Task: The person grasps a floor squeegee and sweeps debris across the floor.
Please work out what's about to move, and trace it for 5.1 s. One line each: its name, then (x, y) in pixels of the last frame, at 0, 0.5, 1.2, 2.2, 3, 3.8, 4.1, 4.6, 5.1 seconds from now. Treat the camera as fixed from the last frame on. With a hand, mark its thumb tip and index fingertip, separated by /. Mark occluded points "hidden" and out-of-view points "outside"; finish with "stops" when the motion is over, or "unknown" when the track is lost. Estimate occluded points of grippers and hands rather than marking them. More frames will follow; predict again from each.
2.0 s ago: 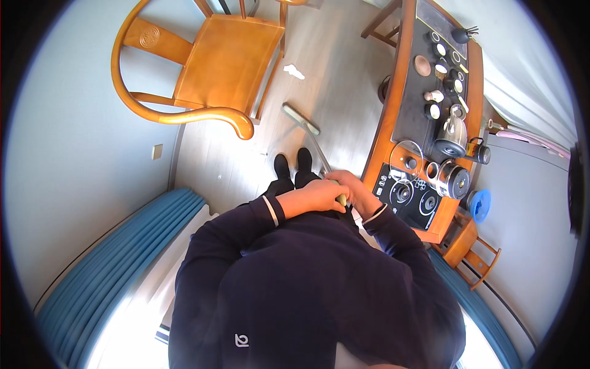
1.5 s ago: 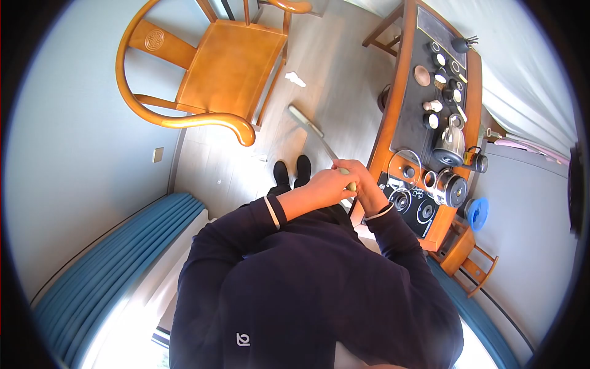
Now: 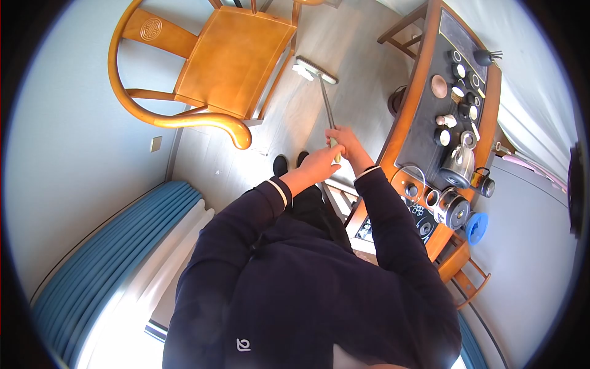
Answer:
long-handled floor squeegee: (318, 73) (315, 84) (310, 97) (304, 121) (304, 143) (307, 152) (308, 123) (327, 66) (331, 76)
crumpled white tissue: (302, 72) (302, 78) (297, 91) (292, 110) (287, 130) (287, 141) (282, 130) stops
left hand: (338, 167)/(341, 154) (336, 187)/(340, 176) (333, 206)/(338, 194) (333, 225)/(336, 212) (335, 238)/(343, 226) (339, 241)/(348, 230) (338, 225)/(345, 212) (327, 165)/(330, 147) (323, 174)/(326, 159)
right hand: (327, 132)/(328, 134) (325, 152)/(326, 153) (322, 169)/(324, 170) (321, 185)/(321, 187) (322, 214)/(318, 205) (325, 212)/(322, 206) (326, 189)/(328, 186) (314, 128)/(314, 127) (310, 138)/(312, 141)

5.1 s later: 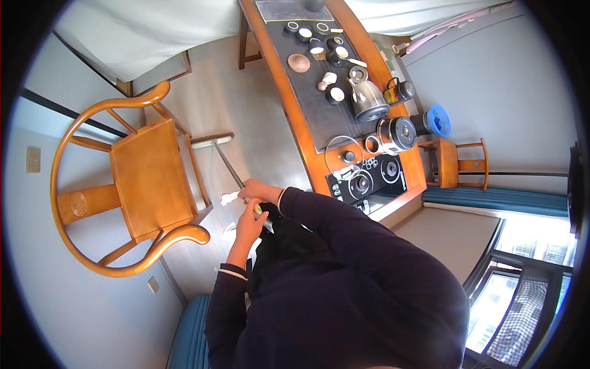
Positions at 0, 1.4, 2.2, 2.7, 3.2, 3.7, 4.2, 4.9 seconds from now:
long-handled floor squeegee: (213, 141) (220, 213) (267, 253) (280, 256) (290, 257) (300, 271) (310, 281) (315, 298)
crumpled white tissue: (230, 197) (230, 197) (239, 218) (250, 229) (250, 229) (250, 229) (250, 229) (254, 241)
left hand: (267, 214)/(259, 201) (307, 259)/(302, 247) (350, 270)/(343, 261) (354, 275)/(347, 271) (347, 279)/(341, 277) (347, 289)/(342, 287) (348, 307)/(345, 303) (355, 317)/(351, 314)
right hand: (240, 195)/(244, 195) (287, 244)/(283, 239) (316, 256)/(318, 254) (319, 260)/(320, 261) (317, 265)/(317, 265) (320, 280)/(324, 281) (323, 296)/(328, 298) (332, 308)/(336, 311)

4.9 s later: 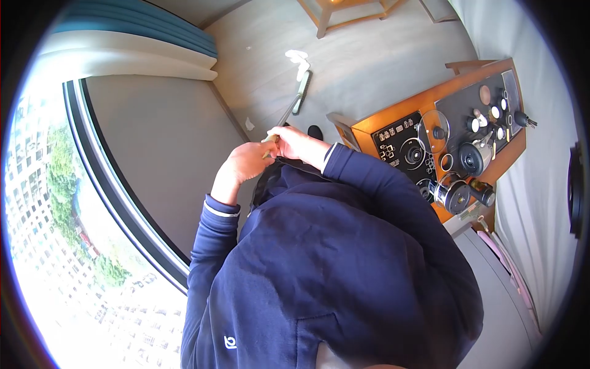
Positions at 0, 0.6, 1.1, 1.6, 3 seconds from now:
long-handled floor squeegee: (301, 93) (307, 88) (341, 86) (336, 94) (269, 138)
left hand: (270, 162)/(273, 154) (314, 163)/(314, 157) (328, 157)/(330, 154) (327, 156)/(329, 148) (274, 196)/(273, 186)
right hand: (271, 131)/(266, 139) (305, 126)/(305, 139) (321, 125)/(322, 134) (317, 130)/(317, 137) (262, 170)/(262, 176)

